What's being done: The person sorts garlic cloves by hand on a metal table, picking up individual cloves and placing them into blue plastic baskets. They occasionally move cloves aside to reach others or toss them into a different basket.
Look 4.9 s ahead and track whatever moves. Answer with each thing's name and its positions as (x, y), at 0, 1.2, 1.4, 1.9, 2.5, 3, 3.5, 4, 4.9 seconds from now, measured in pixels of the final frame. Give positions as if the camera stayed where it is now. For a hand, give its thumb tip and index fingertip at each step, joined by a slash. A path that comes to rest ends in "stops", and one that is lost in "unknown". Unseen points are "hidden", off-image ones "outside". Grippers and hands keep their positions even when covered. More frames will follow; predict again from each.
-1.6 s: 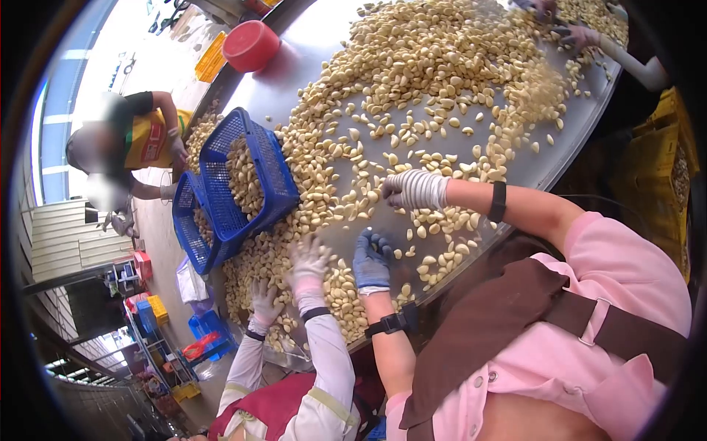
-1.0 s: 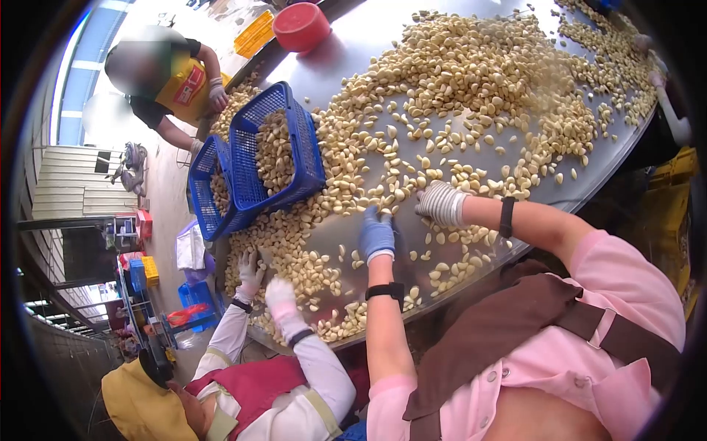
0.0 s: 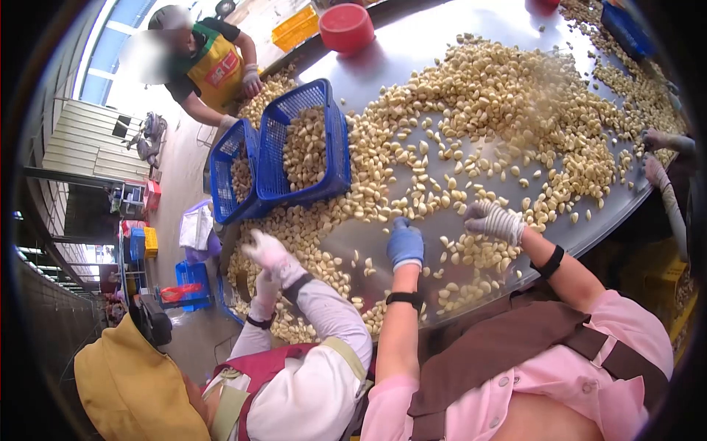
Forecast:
left hand: (410, 226)/(406, 223) (465, 206)/(462, 217) (446, 228)/(447, 233) (439, 246)/(431, 236) (402, 242)/(387, 225) (490, 295)/(500, 274) (456, 303)/(459, 292) (461, 301)/(461, 294) (436, 280)/(430, 272)
right hand: (466, 225)/(463, 220) (461, 204)/(464, 205) (444, 224)/(450, 223) (433, 230)/(430, 229) (490, 236)/(488, 237) (524, 248)/(513, 235) (471, 285)/(451, 264) (461, 276)/(459, 272) (463, 239)/(462, 232)

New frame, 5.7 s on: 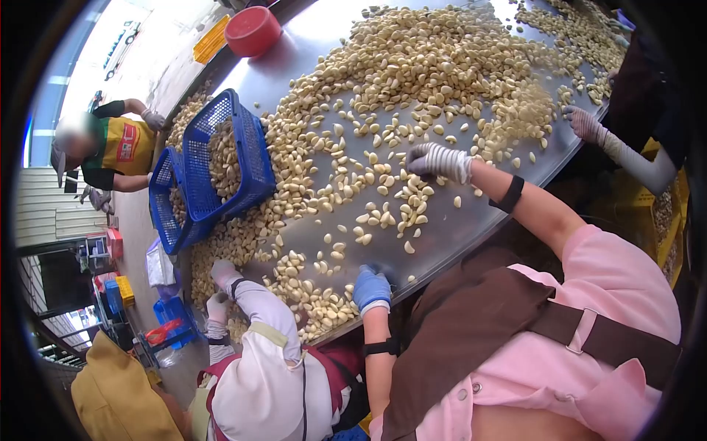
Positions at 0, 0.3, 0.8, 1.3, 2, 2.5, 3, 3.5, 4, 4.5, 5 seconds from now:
handful of garlic cloves: hidden hidden hidden hidden hidden hidden (396, 219) (392, 226) (388, 232) (384, 238) (385, 232)
left hand: (379, 273)/(370, 272) (376, 273)/(368, 271) (367, 277)/(364, 278) (358, 287)/(357, 283) (342, 264)/(338, 271) (352, 230)/(334, 214) (385, 200)/(398, 195) (429, 220)/(427, 217) (433, 223)/(424, 218) (387, 214)/(392, 220) (406, 175)/(406, 175)
right hand: (410, 173)/(406, 172) (421, 215)/(418, 211) (417, 228)/(409, 219) (412, 235)/(406, 230) (495, 137)/(490, 131) (456, 192)/(447, 190) (470, 153)/(473, 147) (488, 150)/(489, 146) (511, 121)/(505, 110) (449, 147)/(441, 146) (459, 186)/(454, 175)

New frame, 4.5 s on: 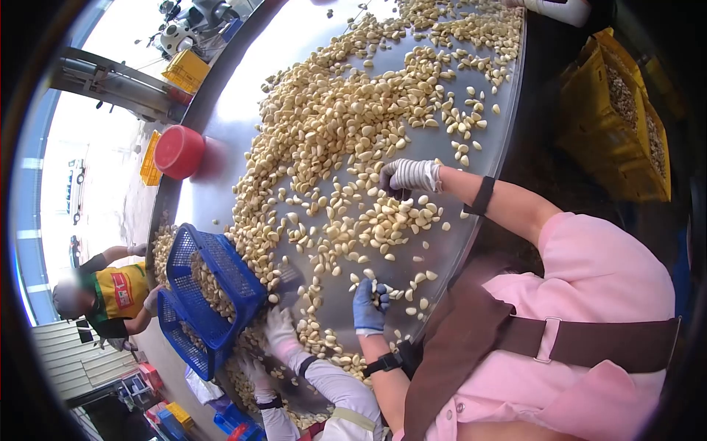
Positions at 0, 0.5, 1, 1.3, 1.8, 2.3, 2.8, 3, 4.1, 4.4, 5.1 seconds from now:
handful of garlic cloves: (377, 298) (374, 294) (371, 289) (369, 286) (386, 275) (391, 276) (385, 276) (379, 277) (359, 294) (360, 286) (360, 285)
left hand: (369, 276)/(376, 279) (368, 234)/(368, 233) (377, 238)/(372, 237) (364, 264)/(369, 260) (376, 256)/(382, 250) (367, 257)/(381, 250) (364, 264)/(377, 255) (357, 267)/(371, 256) (343, 286)/(347, 276) (342, 279)/(348, 267) (339, 282)/(347, 270)
right hand: (392, 190)/(384, 193) (420, 217)/(412, 208) (413, 212)/(408, 206) (414, 228)/(409, 221) (404, 225)/(401, 219) (394, 256)/(391, 236) (395, 247)/(393, 236) (380, 229)/(377, 222) (354, 240)/(355, 231) (354, 238)/(351, 230) (365, 215)/(363, 207)

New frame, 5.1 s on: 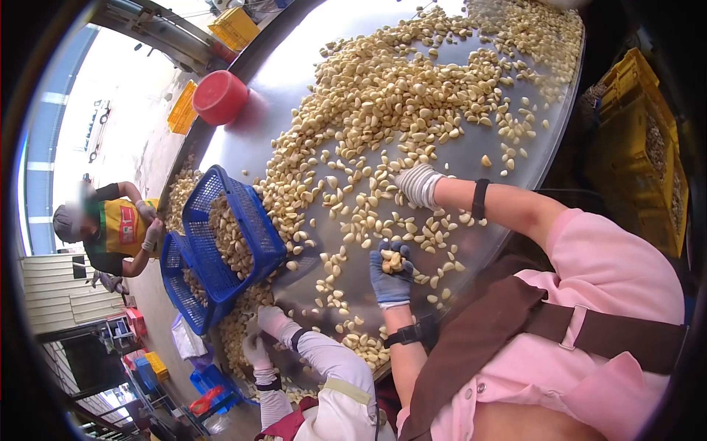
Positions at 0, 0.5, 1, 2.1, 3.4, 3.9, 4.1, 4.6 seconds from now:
handful of garlic cloves: (391, 261) (385, 262) (385, 265) (366, 277) (366, 285) (347, 258) (346, 260) (336, 262)
left hand: (371, 254)/(382, 243) (365, 257)/(373, 244) (367, 259)/(376, 248) (348, 275)/(353, 263) (348, 285)/(352, 274) (328, 255)/(334, 243) (327, 258)/(331, 246) (317, 261)/(319, 249)
right hand: (409, 193)/(408, 185) (406, 200)/(400, 193) (387, 201)/(387, 192) (378, 230)/(371, 220) (356, 178)/(355, 168) (336, 189)/(336, 183) (346, 195)/(341, 186) (337, 207)/(333, 201)

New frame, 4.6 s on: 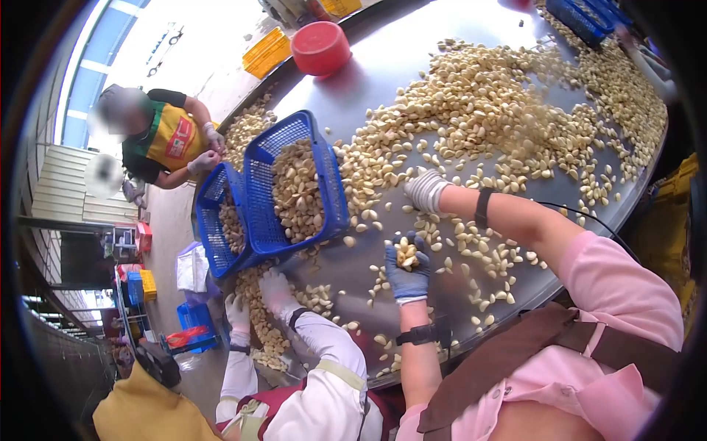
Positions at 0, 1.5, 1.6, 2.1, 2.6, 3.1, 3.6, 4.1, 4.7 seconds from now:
yellowish garlic clove: (569, 212) (569, 212) (569, 212) (569, 212) (569, 212) (543, 235) hidden hidden (508, 267)
pale garlic clove: hidden (572, 267) (573, 261) (576, 234) hidden hidden hidden hidden hidden
left hand: (387, 248)/(395, 236) (423, 262)/(420, 257) (453, 259)/(450, 250) (454, 271)/(437, 256) (511, 259)/(510, 244) (519, 238)/(522, 235) (537, 224)/(529, 206) (437, 278)/(432, 270) (504, 243)/(510, 240)
right hand: (419, 200)/(416, 193) (574, 293)/(574, 289) (574, 280)/(572, 280) (581, 238)/(576, 224) (592, 206)/(588, 204) (550, 242)/(544, 227) (579, 237)/(571, 218) (565, 176)/(563, 166) (549, 196)/(547, 190)

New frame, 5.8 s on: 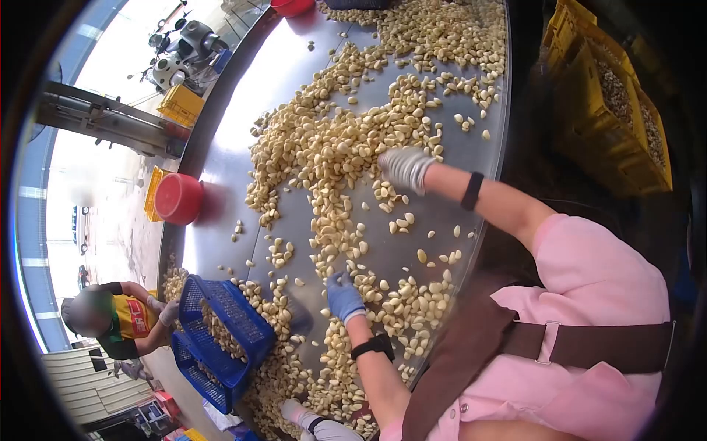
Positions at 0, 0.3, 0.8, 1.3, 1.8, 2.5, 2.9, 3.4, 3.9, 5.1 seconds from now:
yellowish garlic clove: hidden hidden hidden (371, 339) (372, 360) (373, 373) hidden hidden hidden hidden
left hand: (345, 275)/(341, 276) (339, 294)/(343, 288) (344, 324)/(350, 313) (351, 336)/(357, 326) (357, 354)/(359, 342) (357, 367)/(359, 352) (365, 362)/(363, 348) (373, 354)/(367, 346) (386, 337)/(390, 336) (332, 375)/(328, 375)
right hand: (396, 184)/(395, 178) (427, 154)/(419, 145) (386, 254)/(385, 248) (368, 322)/(363, 317) (364, 342)/(362, 338) (358, 359)/(365, 353) (368, 348)/(365, 342) (375, 341)/(370, 335) (386, 339)/(384, 332) (304, 333)/(308, 343)

